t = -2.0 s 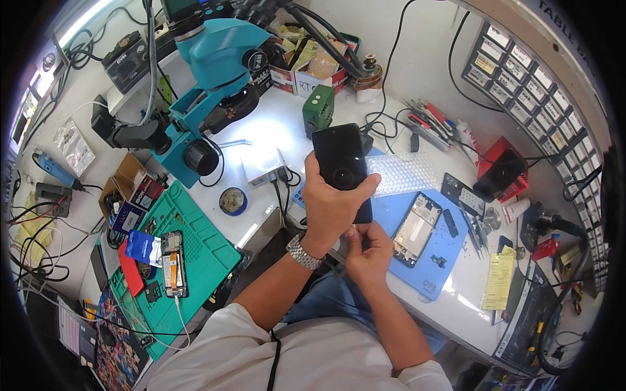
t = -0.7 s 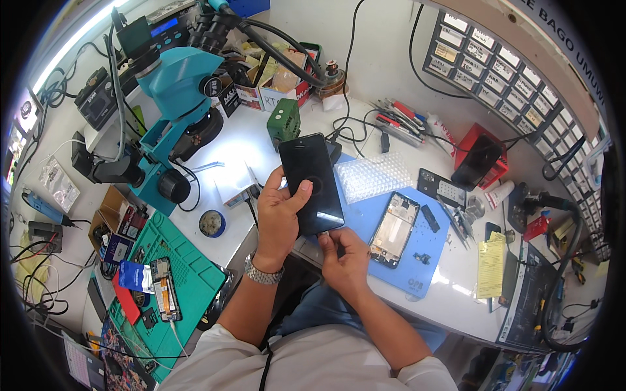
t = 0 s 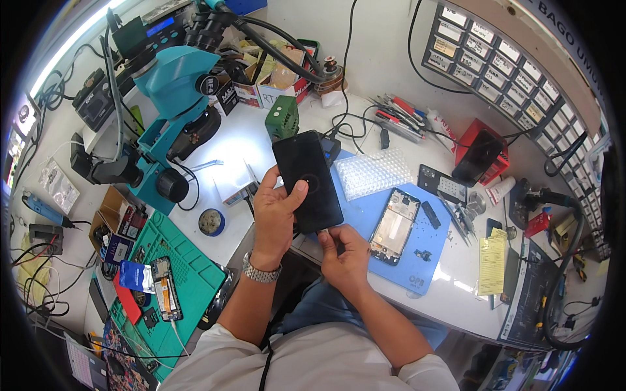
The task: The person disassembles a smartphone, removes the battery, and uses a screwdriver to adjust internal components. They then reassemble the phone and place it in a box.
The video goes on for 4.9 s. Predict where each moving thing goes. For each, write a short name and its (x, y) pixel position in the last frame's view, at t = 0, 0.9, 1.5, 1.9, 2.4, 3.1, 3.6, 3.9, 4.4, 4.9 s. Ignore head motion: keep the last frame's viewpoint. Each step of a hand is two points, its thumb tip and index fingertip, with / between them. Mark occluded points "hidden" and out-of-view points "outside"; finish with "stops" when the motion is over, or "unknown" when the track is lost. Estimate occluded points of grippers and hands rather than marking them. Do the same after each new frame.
black smartphone with open back: (308, 182) (304, 181) (306, 182) (305, 178) (268, 156) (402, 139) (416, 147) (419, 149) (418, 146) (411, 144)
black charging cable: (325, 233) (330, 233) (331, 233) (330, 228) (327, 219) (337, 215) stops
left hand: (303, 181)/(297, 165) (301, 183)/(288, 162) (304, 183)/(289, 162) (309, 191)/(293, 165) (261, 164)/(263, 140) (379, 113)/(415, 119) (415, 178)/(419, 134) (419, 187)/(423, 140) (423, 186)/(422, 140) (421, 179)/(415, 138)
right hand: (322, 233)/(325, 236) (318, 235)/(322, 237) (318, 234)/(322, 236) (318, 230)/(322, 234) (307, 233)/(315, 230) (433, 203)/(436, 200) (446, 198)/(448, 193) (428, 202)/(431, 189) (427, 208)/(426, 188) (437, 215)/(439, 211)

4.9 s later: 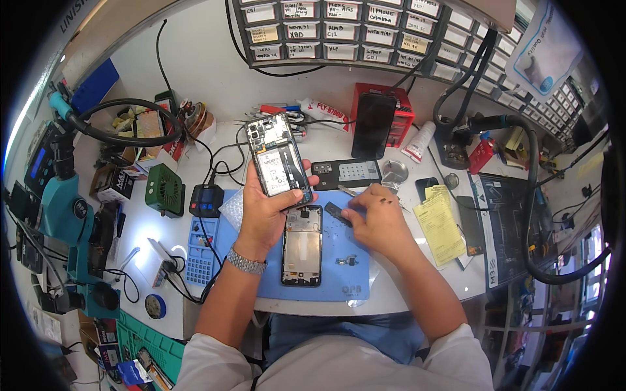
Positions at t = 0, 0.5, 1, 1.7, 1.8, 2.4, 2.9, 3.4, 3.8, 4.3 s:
black smartphone with open back: (279, 161) (285, 166) (292, 185) (299, 195) (301, 196) (309, 203) stops
thin metal pry tool: hidden hidden (360, 198) (396, 172) (389, 181) (377, 198) (374, 207) (373, 207) (369, 213) (369, 218)
left hand: (304, 194)/(284, 150) (301, 195)/(288, 150) (308, 186)/(301, 167) (312, 187)/(303, 170) (317, 192)/(306, 171) (325, 201)/(316, 175) stops
right hand: (352, 211)/(353, 205) (352, 216)/(351, 214) (378, 196)/(379, 193) (374, 174)/(380, 167) (366, 182)/(378, 175) (352, 194)/(366, 188) (347, 203)/(362, 196) (344, 204)/(359, 196) (341, 205)/(354, 199) (340, 206)/(351, 203)

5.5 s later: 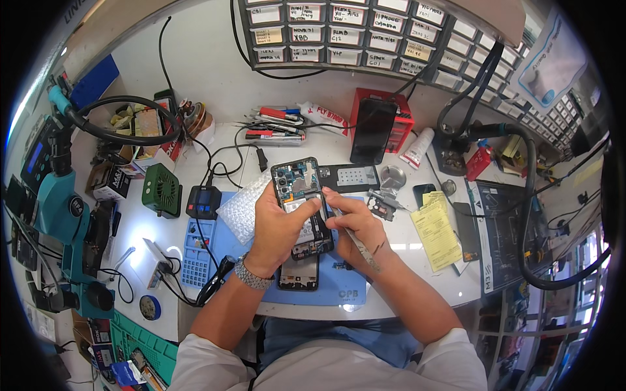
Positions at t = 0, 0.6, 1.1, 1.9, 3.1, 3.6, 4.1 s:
black smartphone with open back: (302, 207) (285, 198) (275, 194) (302, 211) (296, 207) (292, 206) (278, 199)
thin metal pry tool: (355, 239) (343, 247) (356, 239) (380, 206) (370, 215) stops
left hand: (319, 201)/(309, 181) (299, 188)/(288, 174) (280, 178)/(274, 171) (328, 206)/(317, 183) (308, 186)/(302, 180) (299, 181)/(294, 178) (277, 173)/(276, 173)
right hand: (331, 226)/(333, 219) (329, 244)/(322, 230) (330, 235)/(335, 228) (360, 201)/(371, 195) (345, 209)/(357, 205) (344, 211)/(354, 206) (340, 215)/(348, 209)

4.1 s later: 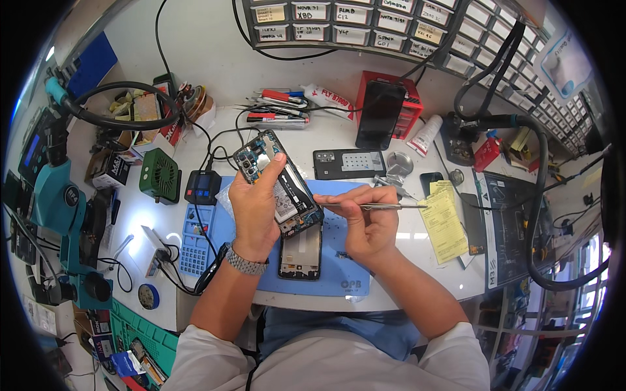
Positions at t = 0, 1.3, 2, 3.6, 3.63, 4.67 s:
black smartphone with open back: (279, 184) (276, 215) (274, 220) hidden hidden hidden
thin metal pry tool: (372, 205) (338, 172) hidden hidden hidden hidden
left hand: (278, 156)/(278, 157) (281, 203)/(270, 187) (280, 205)/(251, 188) (514, 361)/(510, 355) (522, 362)/(517, 356) unknown
right hand: (345, 202)/(353, 196) (340, 188)/(347, 181) (333, 182)/(342, 178) outside/(431, 390) outside outside

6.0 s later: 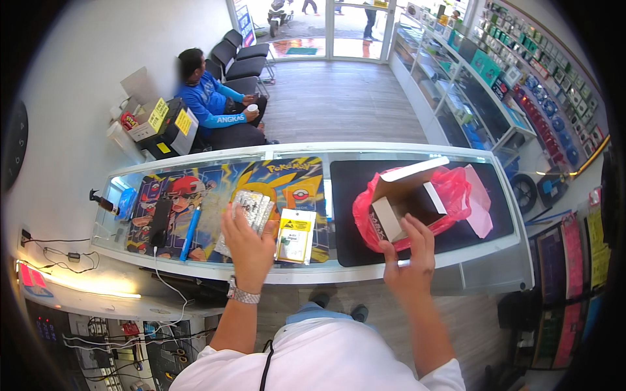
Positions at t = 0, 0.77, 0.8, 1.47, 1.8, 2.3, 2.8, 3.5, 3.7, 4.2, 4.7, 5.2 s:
bubble-wrapped phone screens: (248, 217) (336, 233) (347, 231) (495, 245) (438, 193) (413, 190) (393, 204) (393, 196) (417, 192) (414, 188) (413, 200) (397, 195)
open cardboard box: (408, 203) (408, 203) (408, 203) (404, 202) (394, 211) (387, 210) (388, 215) (395, 211) (396, 208) (398, 206) (412, 206) (420, 207)
red plastic bag: (411, 220) (411, 220) (411, 220) (421, 205) (396, 241) (391, 242) (389, 246) (395, 241) (390, 242) (394, 242) (396, 244) (395, 247)
left hand: (274, 224)/(235, 203) (328, 264)/(307, 229) (336, 265)/(314, 224) (386, 246)/(379, 187) (375, 249)/(383, 192) (354, 251)/(365, 190) (356, 256)/(354, 190) (364, 245)/(364, 174) (361, 245)/(366, 170) (369, 244)/(370, 164) (371, 239)/(369, 157) (368, 239)/(368, 162)
right hand: (385, 241)/(406, 220) (328, 258)/(343, 238) (341, 256)/(356, 238) (481, 258)/(500, 244) (431, 210)/(450, 189) (429, 213)/(438, 188) (416, 220)/(416, 193) (388, 206)/(404, 182) (410, 188)/(431, 173) (411, 182)/(432, 160) (418, 199)/(424, 175) (403, 201)/(401, 184)

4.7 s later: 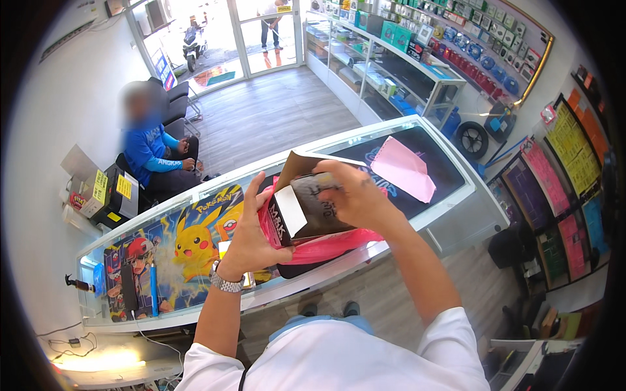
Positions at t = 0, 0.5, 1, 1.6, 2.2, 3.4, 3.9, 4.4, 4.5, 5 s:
bubble-wrapped phone screens: (318, 198) (304, 198) (308, 208) hidden hidden hidden hidden hidden hidden hidden
open cardboard box: (308, 207) (321, 205) (324, 206) (324, 201) (321, 165) (165, 222) (359, 231) hidden hidden hidden
red plastic bag: (328, 242) (333, 245) (328, 249) (351, 237) (310, 226) (321, 200) (321, 200) (321, 200) (321, 200) hidden
white counter swing door: (474, 223) (474, 223) (474, 223) (474, 223) (474, 223) (474, 223) (474, 223) (474, 223) (474, 223) (464, 178)
left hand: (293, 248)/(262, 174) (290, 249)/(263, 179) (292, 251)/(266, 180) (301, 252)/(284, 191) (294, 251)/(264, 189) (258, 292)/(250, 294) (459, 274)/(450, 285) (515, 206)/(512, 202) (511, 205)/(505, 199) (509, 200)/(497, 192)
right hand: (327, 194)/(321, 170) (314, 201)/(310, 185) (321, 203)/(304, 190) (312, 222)/(300, 214) (343, 194)/(335, 165) (218, 259)/(202, 246) (467, 291)/(468, 290) (524, 297)/(522, 297) (529, 288)/(527, 289) (525, 245)/(523, 247)

